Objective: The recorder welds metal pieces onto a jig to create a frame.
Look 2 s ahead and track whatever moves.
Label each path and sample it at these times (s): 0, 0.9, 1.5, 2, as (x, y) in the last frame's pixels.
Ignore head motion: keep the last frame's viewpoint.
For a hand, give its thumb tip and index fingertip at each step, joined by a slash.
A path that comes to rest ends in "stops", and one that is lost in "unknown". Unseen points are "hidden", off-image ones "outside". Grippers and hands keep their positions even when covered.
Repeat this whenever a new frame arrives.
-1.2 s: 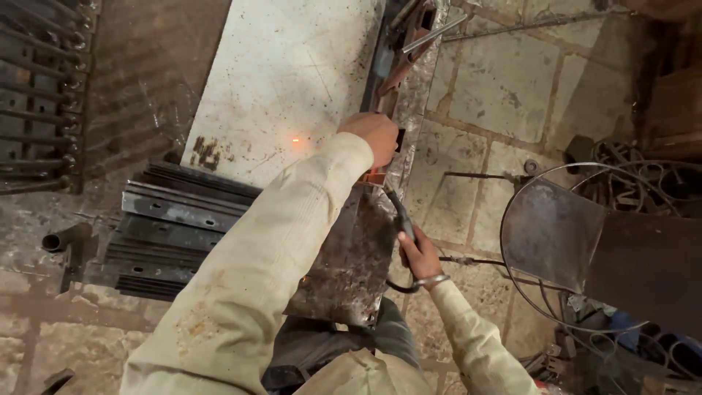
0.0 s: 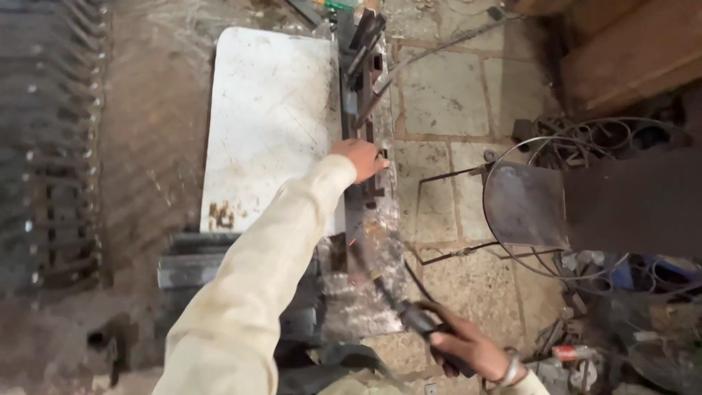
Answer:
black MIG welding torch with cable: (410, 314) (290, 297) (259, 318) (251, 304)
left hand: (383, 160)/(366, 160) (298, 301)/(282, 325) (267, 326)/(241, 340) (345, 288)/(326, 271)
right hand: (439, 331)/(423, 301) (285, 332)/(304, 316) (271, 373)/(290, 330) (302, 371)/(309, 338)

